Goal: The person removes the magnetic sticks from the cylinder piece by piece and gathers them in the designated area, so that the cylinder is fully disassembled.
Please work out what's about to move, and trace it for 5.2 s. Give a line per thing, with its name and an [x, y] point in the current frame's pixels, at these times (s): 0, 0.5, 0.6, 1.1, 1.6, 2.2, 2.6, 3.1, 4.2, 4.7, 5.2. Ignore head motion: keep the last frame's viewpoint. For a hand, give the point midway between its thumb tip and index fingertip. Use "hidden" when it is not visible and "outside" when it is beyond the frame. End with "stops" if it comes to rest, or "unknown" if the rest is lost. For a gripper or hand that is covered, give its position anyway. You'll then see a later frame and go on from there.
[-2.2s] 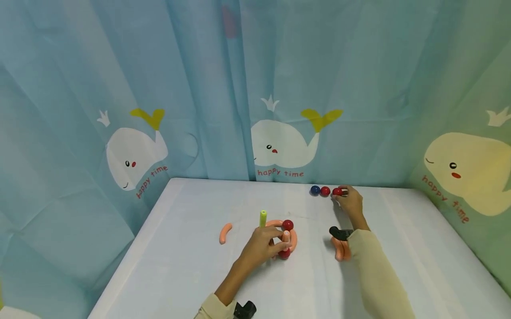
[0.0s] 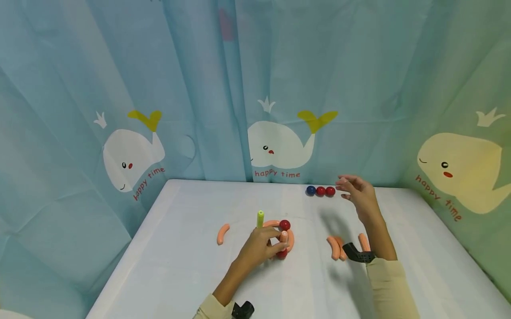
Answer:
straight pink magnetic stick: [283, 240] [284, 240] [283, 241] [284, 240] [292, 239] [294, 239] [294, 238] [297, 236] [357, 226] [362, 234] [368, 241]
left hand: [296, 244] [296, 245] [294, 247] [292, 255] stops
right hand: [348, 179] [303, 221] [297, 229] [290, 244] [297, 242] [299, 244] [299, 243] [302, 239] [366, 220] unknown

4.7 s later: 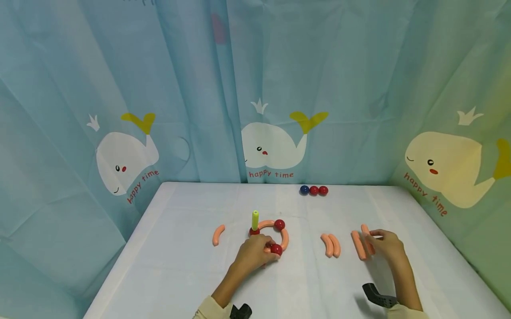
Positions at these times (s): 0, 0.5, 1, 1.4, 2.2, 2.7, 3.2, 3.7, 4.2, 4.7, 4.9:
straight pink magnetic stick: [354, 230] [359, 238] [365, 245] stops
straight lime green magnetic stick: [255, 221] [255, 221] [255, 221] [255, 221] [255, 221] [255, 221] [255, 219] [258, 219] [267, 221] stops
left hand: [287, 252] [287, 252] [287, 252] [287, 252] [278, 226] [263, 225] [263, 232] stops

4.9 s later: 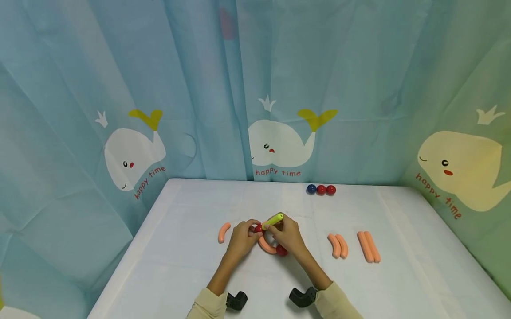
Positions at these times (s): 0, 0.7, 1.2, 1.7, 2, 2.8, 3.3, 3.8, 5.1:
straight lime green magnetic stick: [273, 221] [273, 220] [277, 218] [280, 214] [284, 213] [336, 211] [376, 224] hidden hidden
right hand: [277, 225] [277, 225] [281, 222] [286, 215] [290, 213] [347, 206] [387, 223] unknown

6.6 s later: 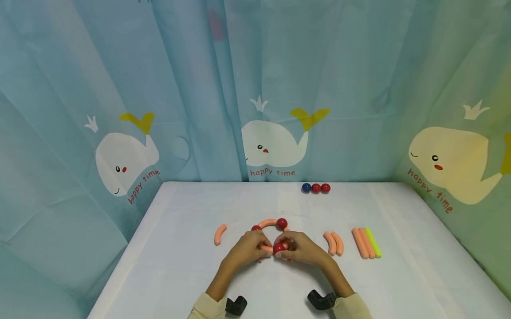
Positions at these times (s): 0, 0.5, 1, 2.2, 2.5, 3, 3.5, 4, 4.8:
red magnetic ball: [256, 229] [257, 228] hidden [265, 226] [271, 227] [273, 230] [273, 229] [273, 230] [277, 227]
red magnetic ball: [282, 223] [282, 223] [282, 223] [291, 237] [292, 246] [291, 254] stops
red magnetic ball: [279, 249] [282, 248] [281, 250] [271, 257] [265, 258] [260, 258] stops
curved pink magnetic stick: [265, 248] [263, 248] [265, 249] [259, 240] [261, 239] [260, 236] stops
curved pink magnetic stick: [267, 222] [267, 222] [267, 222] [279, 226] [285, 233] [285, 238] hidden hidden hidden
curved pink magnetic stick: [287, 239] [289, 238] [288, 243] [286, 255] [281, 262] [277, 265] stops
left hand: [282, 253] [279, 252] [278, 241] [264, 236] [266, 234] stops
right hand: [286, 250] [288, 250] [292, 235] [298, 237] [299, 247] [297, 235] [281, 229] stops

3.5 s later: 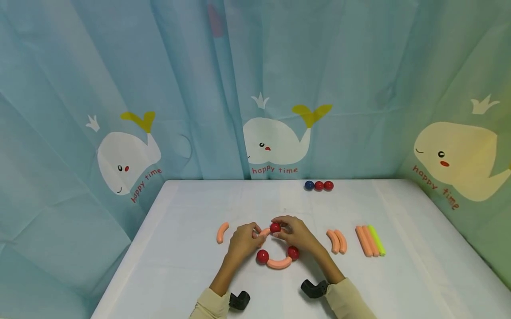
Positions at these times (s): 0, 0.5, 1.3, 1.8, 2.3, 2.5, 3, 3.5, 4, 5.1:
red magnetic ball: [275, 228] [276, 228] [279, 225] [279, 225] [279, 225] [279, 225] [278, 226] [279, 226] [278, 226] [268, 236]
red magnetic ball: [262, 257] [262, 257] [262, 257] [262, 257] [262, 257] [262, 257] [262, 257] [262, 257] [263, 256] [280, 273]
curved pink magnetic stick: [263, 234] [263, 234] [260, 233] [236, 220] [212, 225] [213, 226] [215, 231] [216, 231] hidden [215, 230]
curved pink magnetic stick: [279, 264] [279, 264] [279, 264] [279, 264] [279, 264] [279, 264] [279, 264] [279, 264] [279, 264] [296, 266]
left hand: [274, 236] [273, 236] [271, 236] [246, 223] [223, 226] [222, 227] [224, 225] [225, 224] [245, 218] [280, 237]
right hand: [283, 228] [283, 227] [286, 226] [286, 226] [286, 225] [287, 225] [295, 228] [297, 231] [299, 235] [285, 235]

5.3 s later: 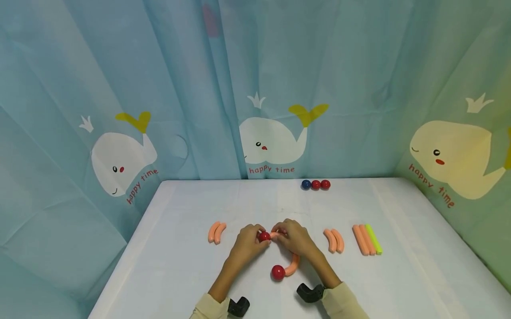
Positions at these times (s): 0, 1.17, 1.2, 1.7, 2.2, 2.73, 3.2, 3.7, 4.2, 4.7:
red magnetic ball: [264, 237] [264, 236] [263, 235] [261, 226] [273, 203] [289, 187] [293, 183] [297, 185] stops
left hand: [277, 238] [276, 237] [276, 237] [274, 226] [284, 203] [300, 187] [305, 184] [308, 186] [306, 184] [292, 197]
right hand: [282, 235] [285, 234] [286, 235] [294, 242] stops

